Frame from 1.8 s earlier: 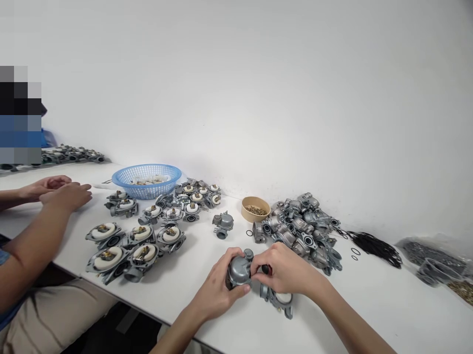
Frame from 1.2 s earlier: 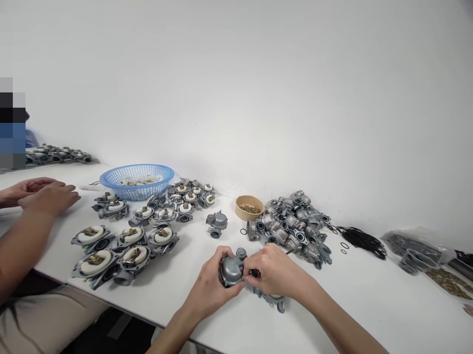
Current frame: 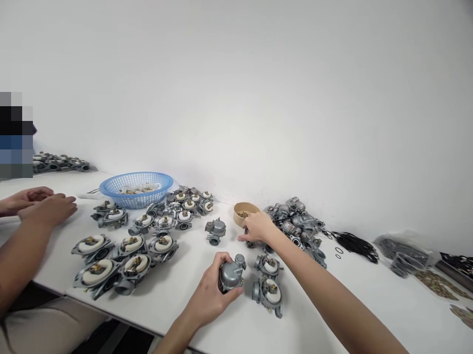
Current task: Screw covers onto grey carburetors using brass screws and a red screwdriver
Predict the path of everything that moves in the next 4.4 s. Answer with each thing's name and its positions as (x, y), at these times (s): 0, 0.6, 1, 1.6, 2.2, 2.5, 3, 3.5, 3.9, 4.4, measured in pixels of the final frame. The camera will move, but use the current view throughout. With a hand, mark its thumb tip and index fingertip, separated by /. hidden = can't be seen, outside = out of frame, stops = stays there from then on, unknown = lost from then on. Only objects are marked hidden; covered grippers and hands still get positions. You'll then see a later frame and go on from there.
red-handled screwdriver: hidden hidden hidden hidden (340, 268) (348, 272) (344, 303) (345, 314) stops
grey covered carburetor: hidden hidden hidden (394, 300) (394, 300) (394, 300) (394, 300) (394, 300) (394, 290) (398, 261)
left hand: (239, 286)/(231, 266) (238, 287)/(231, 266) (239, 286)/(231, 266) (238, 286)/(231, 265) (237, 285)/(230, 264) (238, 284)/(230, 263) (238, 283)/(230, 263) (242, 280)/(230, 262) (242, 281)/(230, 261) (244, 278)/(230, 260)
right hand: (241, 238)/(247, 228) (256, 238)/(259, 230) (260, 238)/(262, 231) (277, 250)/(280, 242) (300, 262)/(303, 253) (304, 264)/(306, 252) (294, 272)/(286, 258) (369, 283)/(354, 251) (377, 296)/(352, 264) (386, 264)/(393, 251)

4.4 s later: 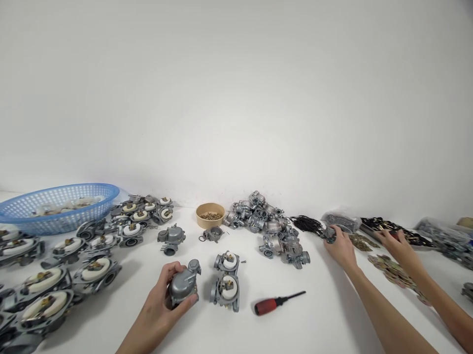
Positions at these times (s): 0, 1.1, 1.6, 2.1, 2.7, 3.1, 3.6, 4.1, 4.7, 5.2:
grey covered carburetor: (327, 234) (336, 241) stops
grey covered carburetor: (296, 256) (298, 252) (318, 242) stops
grey covered carburetor: (289, 238) (289, 238) (289, 238) (289, 238) (289, 238) (288, 240) (293, 246) (314, 265) (313, 257) (313, 257)
right hand: (326, 238)/(331, 226) (293, 253)/(289, 240) (310, 245)/(310, 234) (313, 236)/(319, 233) (312, 238)/(319, 229) (291, 245)/(288, 227) (296, 254)/(293, 235) (317, 257)/(307, 253) (314, 242)/(312, 250) (322, 252)/(315, 247)

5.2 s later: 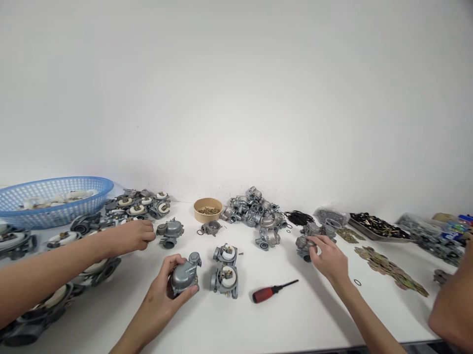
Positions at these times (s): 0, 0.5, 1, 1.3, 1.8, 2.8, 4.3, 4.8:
grey covered carburetor: (306, 248) (306, 245) (320, 252) (336, 255) (333, 251) stops
right hand: (314, 243)/(308, 238) (301, 242)/(302, 235) (317, 253)/(313, 241) (329, 254)/(332, 246) (323, 245)/(331, 242) (267, 245)/(269, 233) unknown

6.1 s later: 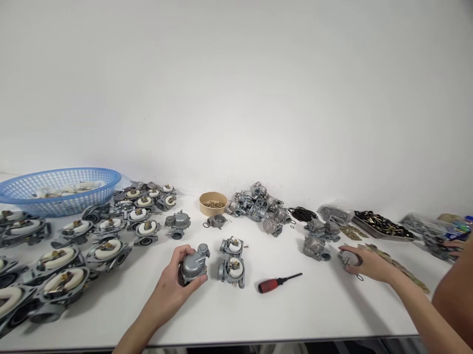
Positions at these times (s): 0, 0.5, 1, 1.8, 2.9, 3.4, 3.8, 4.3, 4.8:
grey covered carburetor: (316, 248) (316, 248) (316, 248) (332, 246) (350, 247) stops
grey covered carburetor: (349, 260) (352, 248) (353, 246) (353, 246) hidden hidden hidden hidden hidden
grey covered carburetor: (273, 226) (273, 226) (273, 226) (273, 226) (273, 226) (273, 226) (273, 226) (331, 248) (335, 250)
right hand: (347, 258)/(342, 248) (358, 235)/(357, 245) (366, 231)/(361, 234) (323, 244)/(327, 238) (347, 242)/(350, 238) (308, 232)/(312, 221) (272, 231)/(268, 215) (321, 243)/(334, 237) (336, 249)/(337, 243)

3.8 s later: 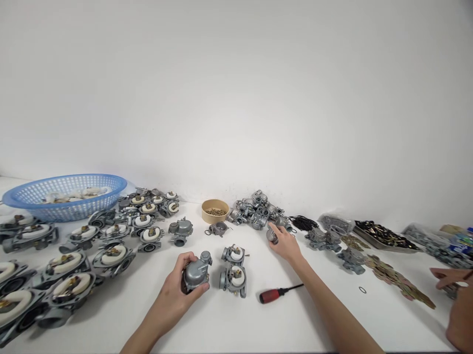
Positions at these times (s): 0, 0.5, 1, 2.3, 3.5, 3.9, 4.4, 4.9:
red-handled screwdriver: (279, 292) (279, 292) (279, 292) (279, 292) (279, 292) (279, 292) (280, 295) (248, 246)
grey covered carburetor: (274, 234) (332, 257) (335, 260) (336, 256) (334, 258) (334, 258) (334, 258) hidden
right hand: (273, 240)/(269, 223) (322, 253)/(335, 247) (338, 260)/(338, 253) (330, 252)/(336, 250) (355, 249)/(352, 245) (265, 225)/(261, 224) (286, 300)/(264, 294) (258, 250)/(239, 235)

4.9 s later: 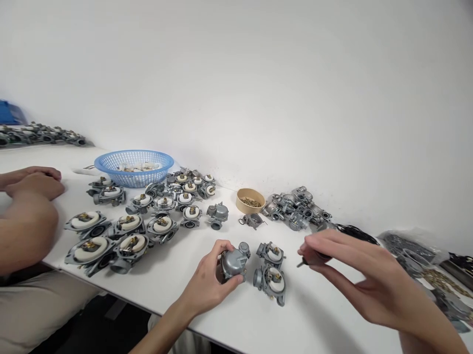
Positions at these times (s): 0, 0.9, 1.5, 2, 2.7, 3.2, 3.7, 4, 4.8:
red-handled screwdriver: (313, 257) (268, 228) (266, 230) (270, 232) stops
right hand: (321, 264)/(305, 242) (267, 232)/(265, 205) (267, 235)/(265, 207) (268, 237)/(264, 215) (270, 236)/(265, 214) (268, 238)/(270, 216) (269, 236)/(263, 209) (266, 244)/(264, 218) (266, 242)/(262, 215)

